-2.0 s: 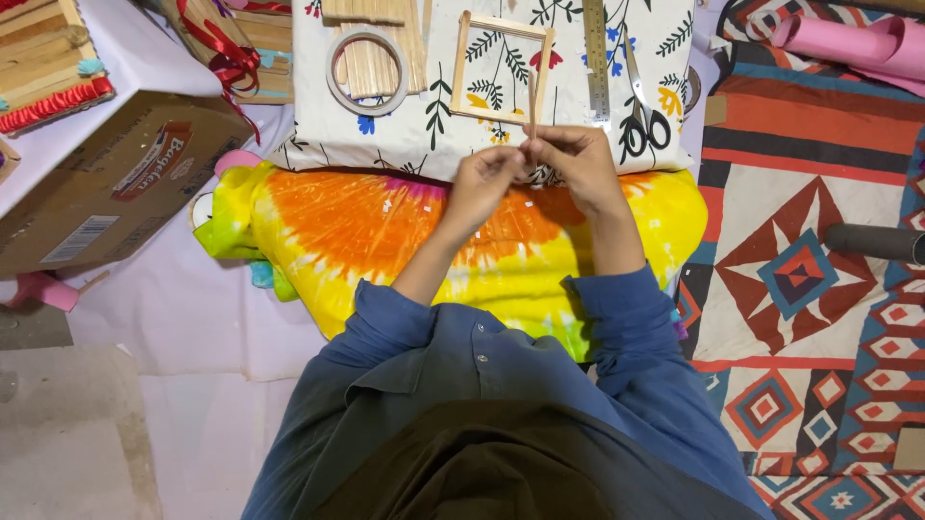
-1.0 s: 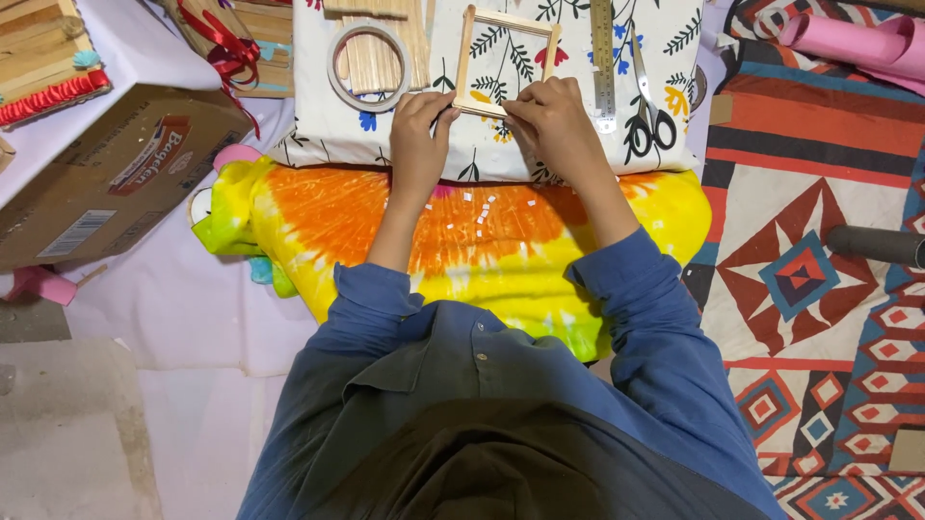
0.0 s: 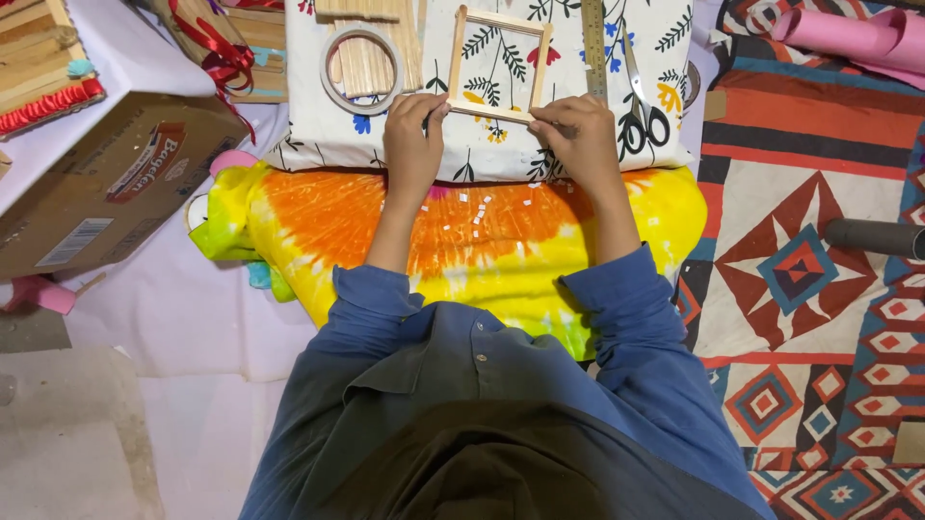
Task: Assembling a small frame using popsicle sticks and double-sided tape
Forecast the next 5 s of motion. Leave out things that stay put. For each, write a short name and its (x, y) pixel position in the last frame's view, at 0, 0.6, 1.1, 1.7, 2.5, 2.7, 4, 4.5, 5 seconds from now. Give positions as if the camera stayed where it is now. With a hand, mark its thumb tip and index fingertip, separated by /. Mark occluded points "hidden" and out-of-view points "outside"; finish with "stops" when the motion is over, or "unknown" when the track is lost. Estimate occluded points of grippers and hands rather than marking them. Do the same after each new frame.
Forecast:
roll of white double-sided tape: (361, 71) (361, 71) (361, 71) (365, 73) (557, 76) (585, 68) (585, 72) stops
wooden popsicle stick: hidden hidden hidden hidden (328, 60) (328, 60) (328, 60) (342, 76) (342, 81)
left hand: (444, 109)/(446, 98) (443, 111)/(449, 97) (457, 109)/(456, 99) (393, 110)/(389, 105) (433, 140)/(425, 120) (352, 115)/(340, 100) (319, 87)/(320, 93) (354, 98)/(346, 105) (342, 105)/(346, 110)
right hand: (534, 127)/(534, 110) (533, 121)/(532, 105) (527, 130)/(519, 108) (525, 129)/(528, 104) (552, 113)/(572, 80) (574, 102)/(582, 69) (558, 107)/(555, 90) (562, 105)/(559, 87) (552, 103)/(554, 82)

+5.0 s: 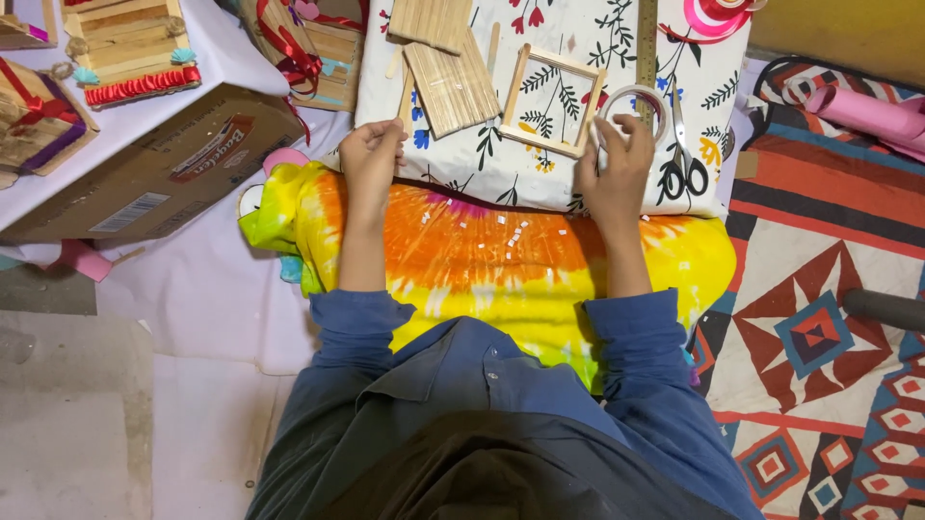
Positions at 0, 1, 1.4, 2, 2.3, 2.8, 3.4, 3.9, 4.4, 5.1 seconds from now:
square popsicle stick frame: (554, 101) (554, 101) (554, 101) (554, 101) (554, 101) (554, 101) (554, 101) (548, 82) (555, 75) (555, 75)
roll of white double-sided tape: (633, 118) (633, 118) (624, 129) (614, 142) (598, 149) (576, 145) (614, 150) (634, 145) (606, 145) (549, 150)
wooden popsicle stick: (405, 101) (532, 145) (510, 142) (518, 121) (542, 133) (532, 143) (549, 158) (544, 146) stops
left hand: (398, 123)/(399, 128) (530, 141)/(527, 136) (504, 148)/(513, 148) (535, 128)/(525, 139) (563, 157)/(533, 160) (565, 162)/(530, 171) (562, 167)/(550, 177) (547, 158)/(547, 153) (546, 150)/(545, 135) (566, 195)/(555, 195)
right hand: (591, 142)/(595, 123) (528, 157)/(540, 134) (644, 164)/(621, 141) (646, 145)/(624, 140) (630, 147)/(612, 144) (553, 192)/(559, 178) (601, 164)/(628, 134) (627, 159)/(662, 131) (607, 165)/(625, 142) (565, 179)/(569, 168)

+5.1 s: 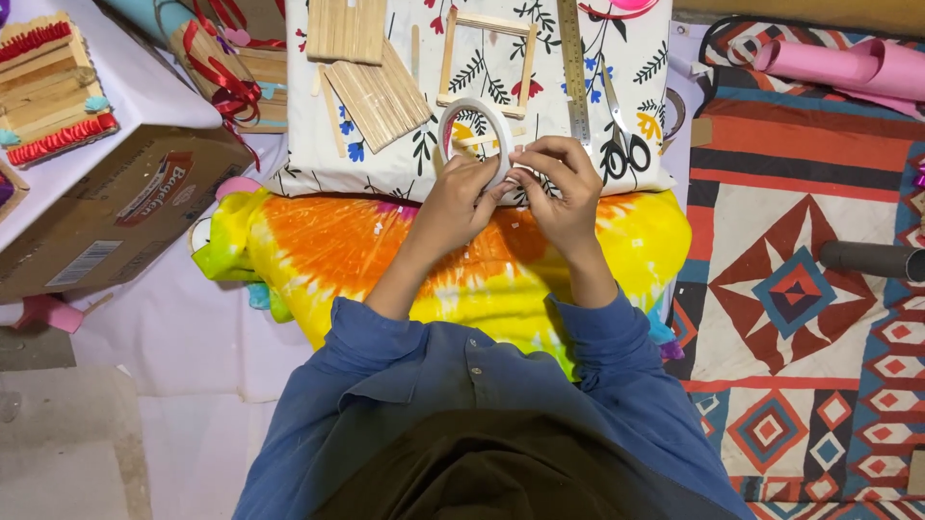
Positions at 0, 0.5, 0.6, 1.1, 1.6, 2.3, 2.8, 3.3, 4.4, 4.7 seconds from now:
roll of white double-sided tape: (476, 142) (478, 145) (475, 144) (473, 145) (432, 157) (468, 172) (483, 181) (484, 181) (513, 171) (508, 177)
black-handled scissors: (619, 127) (619, 127) (619, 127) (619, 127) (616, 124) (553, 171) (552, 171) (553, 172) (596, 110) (596, 110)
left hand: (513, 183)/(503, 184) (508, 178)/(515, 171) (504, 178)/(512, 172) (498, 175)/(491, 144) (476, 172)/(443, 148) (487, 187)/(476, 150) (499, 202)/(497, 162) (498, 201)/(497, 161) (513, 198)/(518, 147) (519, 200)/(523, 148)
right hand: (510, 166)/(513, 155) (511, 156)/(522, 133) (513, 160)/(517, 149) (536, 154)/(556, 117) (626, 158)/(639, 154) (593, 197)/(595, 160) (591, 187)/(593, 159) (587, 189)/(592, 160) (531, 146)/(533, 135) (518, 153)/(525, 149)

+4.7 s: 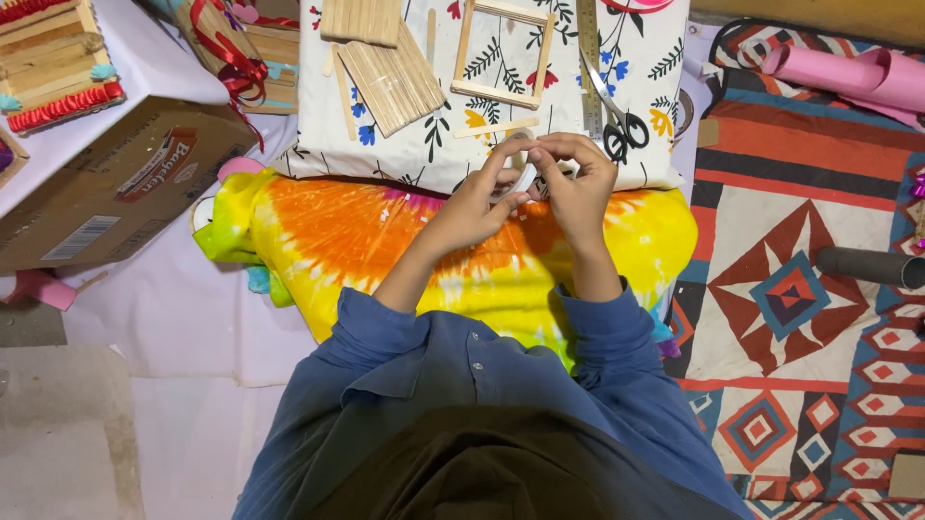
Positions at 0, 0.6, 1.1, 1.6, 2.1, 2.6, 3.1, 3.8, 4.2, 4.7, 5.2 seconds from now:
roll of white double-sided tape: (520, 172) (511, 140) (575, 125) stops
wooden popsicle stick: (496, 127) (496, 127) (507, 130) (506, 148) (514, 147) (534, 126) (529, 122) (537, 118) (544, 118) (542, 140) (498, 142)
left hand: (527, 196)/(535, 143) (519, 184)/(536, 130) (508, 137)/(505, 119) (505, 142)/(500, 137) (473, 153)/(478, 151) (487, 154)/(490, 147) (499, 157)/(500, 148) (496, 148)/(497, 139) (497, 150)/(498, 142) (497, 153)/(493, 145) (453, 129)/(455, 133)
right hand: (529, 149)/(536, 145) (545, 164)/(597, 122) (610, 148)/(637, 119) (513, 168)/(537, 131) (558, 132)/(559, 132) (504, 152)/(506, 152) (504, 149)/(505, 150) (504, 142)/(508, 143) (502, 137)/(507, 133) (499, 141)/(504, 147) (538, 147)/(537, 120)

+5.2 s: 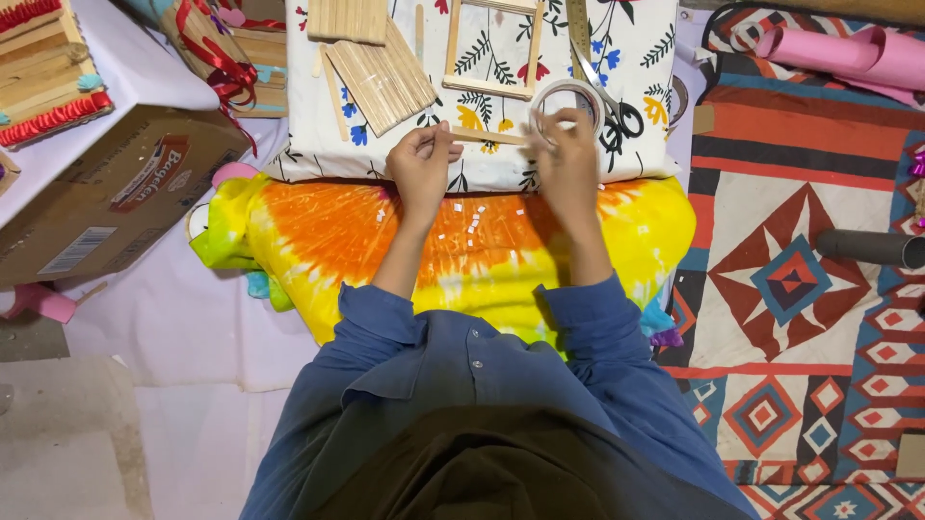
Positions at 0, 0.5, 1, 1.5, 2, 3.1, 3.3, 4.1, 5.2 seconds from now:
roll of white double-sided tape: (567, 114) (559, 128) (508, 147) (500, 144) (500, 140) (493, 143) (487, 140) (502, 155) (558, 86)
black-handled scissors: (606, 100) (606, 100) (606, 100) (606, 100) (606, 100) (610, 106) (613, 105) (572, 165) (620, 127)
left hand: (443, 126)/(446, 130) (506, 155)/(499, 139) (526, 186)/(526, 171) (527, 183)/(518, 172) (525, 174)/(518, 146) (501, 160)/(490, 129) (496, 157)/(484, 125) (509, 170)/(502, 135) (570, 132)/(573, 120)
right hand: (530, 141)/(528, 113) (588, 139)/(571, 130) (543, 160)/(548, 144) (537, 146)/(542, 155) (532, 147)/(538, 153) (613, 134)/(629, 131) (625, 130)/(639, 123) (612, 190)/(609, 169) (643, 160)/(653, 144)

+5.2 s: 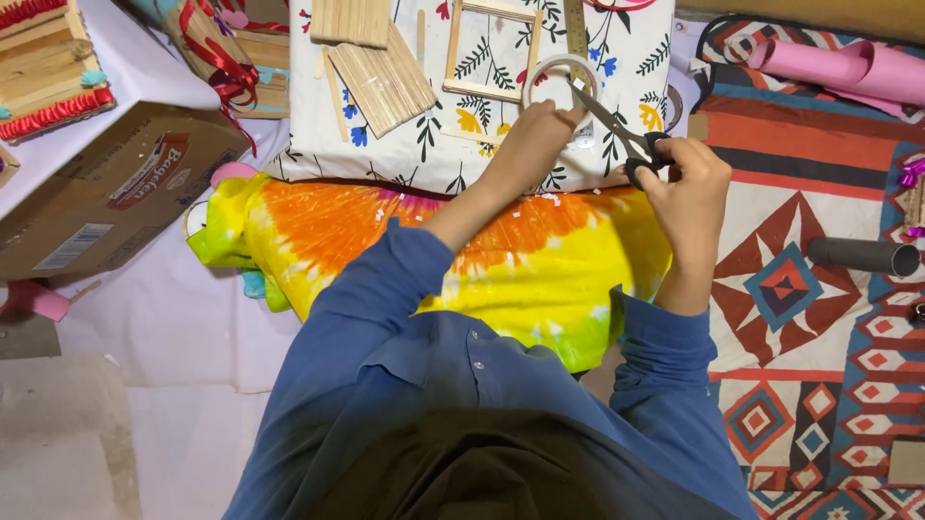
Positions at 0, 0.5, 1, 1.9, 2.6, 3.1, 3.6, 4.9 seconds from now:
wooden popsicle stick: (476, 137) (476, 137) (476, 137) (476, 137) (490, 135) (522, 141) (541, 110) (545, 101)
black-handled scissors: (622, 133) (605, 168) (632, 100) (611, 104) stops
left hand: (572, 137)/(575, 126) (540, 130)/(549, 127) (488, 134)/(494, 126) (506, 158)/(514, 145) (502, 131)/(501, 129) (488, 142)/(489, 138) (483, 134)/(486, 133) (497, 144)/(497, 135)
right hand: (643, 166)/(653, 150) (625, 194)/(635, 173) (629, 134)/(647, 130) (522, 152)/(524, 151) (516, 158)/(551, 115) (545, 148)/(566, 109) (516, 138)/(517, 136) (505, 134)/(508, 137)

